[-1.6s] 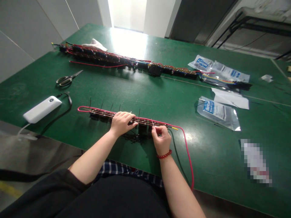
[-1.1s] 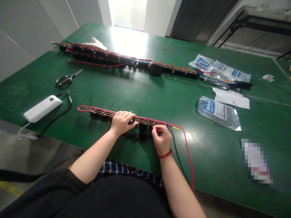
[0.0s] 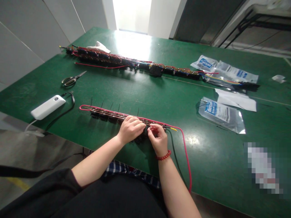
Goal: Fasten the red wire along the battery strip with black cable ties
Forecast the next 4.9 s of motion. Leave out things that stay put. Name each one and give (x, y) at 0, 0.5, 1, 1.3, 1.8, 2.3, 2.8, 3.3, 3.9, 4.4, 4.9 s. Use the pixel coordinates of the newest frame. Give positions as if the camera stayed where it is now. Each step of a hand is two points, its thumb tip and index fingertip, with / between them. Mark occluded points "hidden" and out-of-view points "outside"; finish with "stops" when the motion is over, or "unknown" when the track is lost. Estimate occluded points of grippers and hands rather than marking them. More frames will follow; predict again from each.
left hand: (144, 127)/(145, 128) (144, 127)/(145, 128) (143, 127)/(145, 128) (140, 123)/(141, 121) (133, 119)/(134, 117) stops
right hand: (149, 129)/(150, 125) (150, 129)/(150, 128) (151, 129)/(150, 127) (152, 129)/(152, 127) stops

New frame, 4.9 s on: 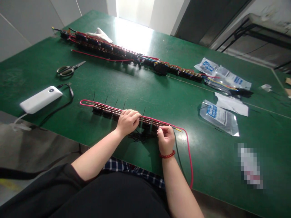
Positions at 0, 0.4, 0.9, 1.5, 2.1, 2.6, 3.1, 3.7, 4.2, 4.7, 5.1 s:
black cable tie: (158, 127) (160, 129) (159, 130) (154, 124) (153, 123) (153, 121) stops
left hand: (139, 118)/(141, 117) (138, 117)/(141, 117) (139, 118)/(141, 117) (139, 118)/(141, 117) (149, 120)/(150, 120) (152, 118)/(155, 116) (152, 118)/(154, 117) (151, 118)/(155, 115) (142, 118)/(141, 117) stops
right hand: (159, 129)/(160, 129) (161, 130)/(161, 130) (159, 131)/(158, 133) (154, 126)/(154, 129) stops

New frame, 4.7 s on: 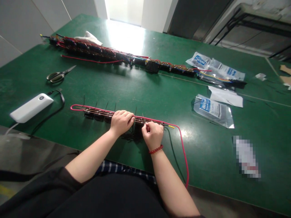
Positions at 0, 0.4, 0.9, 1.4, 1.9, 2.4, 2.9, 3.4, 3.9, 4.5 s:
left hand: (134, 118)/(134, 117) (133, 118)/(133, 117) (133, 118)/(133, 117) (133, 118)/(133, 117) (134, 118)/(133, 117) (124, 119)/(125, 115) (124, 113)/(125, 115) (125, 113)/(124, 115) (125, 113)/(125, 112) (134, 115)/(134, 116)

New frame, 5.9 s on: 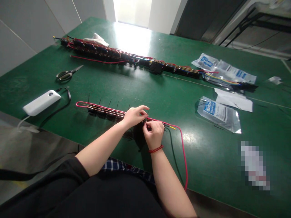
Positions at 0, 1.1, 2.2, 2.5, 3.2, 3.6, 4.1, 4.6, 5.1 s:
left hand: (146, 115)/(149, 111) (146, 117)/(147, 119) (146, 118)/(147, 120) (146, 119)/(148, 119) (146, 119)/(148, 119) (146, 118)/(148, 119) (145, 118)/(146, 118) (146, 116)/(146, 116) (147, 116)/(148, 115)
right hand: (146, 123)/(146, 125) (149, 122)/(149, 122) (148, 122)/(147, 122) (149, 122)/(147, 119) (149, 122)/(148, 121) (149, 122)/(148, 122) (150, 122)/(149, 122) (152, 123)/(151, 123) (145, 122)/(148, 117)

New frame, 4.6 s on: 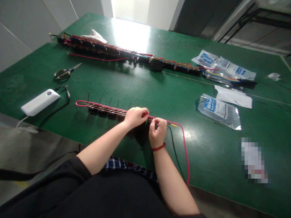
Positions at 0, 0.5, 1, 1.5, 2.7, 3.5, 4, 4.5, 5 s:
black cable tie: (151, 119) (149, 115) (148, 113) (147, 113) (148, 113) stops
left hand: (148, 115)/(148, 115) (149, 114)/(150, 113) (145, 111)/(146, 112) (143, 114)/(145, 115) (147, 111)/(147, 112) (147, 110)/(148, 112) (144, 112)/(145, 111) (133, 120)/(134, 114) (133, 120)/(134, 114)
right hand: (154, 122)/(153, 122) (147, 120)/(149, 115) (146, 120)/(148, 115) (146, 120)/(148, 115) (146, 120)/(148, 115) (146, 120)/(148, 116) (146, 120)/(148, 116) (145, 122)/(149, 116) (159, 126)/(166, 116)

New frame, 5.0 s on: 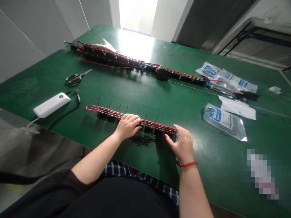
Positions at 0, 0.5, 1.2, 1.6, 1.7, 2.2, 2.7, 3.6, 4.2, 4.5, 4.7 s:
short black battery strip with red wire: (136, 123) (132, 122) (125, 117) stops
black cable tie: (157, 119) (154, 119) (146, 116) stops
left hand: (140, 126)/(141, 121) (138, 126)/(139, 120) (137, 123)/(139, 116) stops
right hand: (166, 134)/(173, 125) (166, 134)/(170, 128) (158, 131)/(162, 126) (161, 131)/(163, 125) (163, 132)/(163, 127) (159, 139)/(158, 138) (152, 137)/(152, 136) (155, 139)/(153, 140) (159, 141)/(157, 143) (158, 144)/(157, 143) (159, 145)/(158, 145)

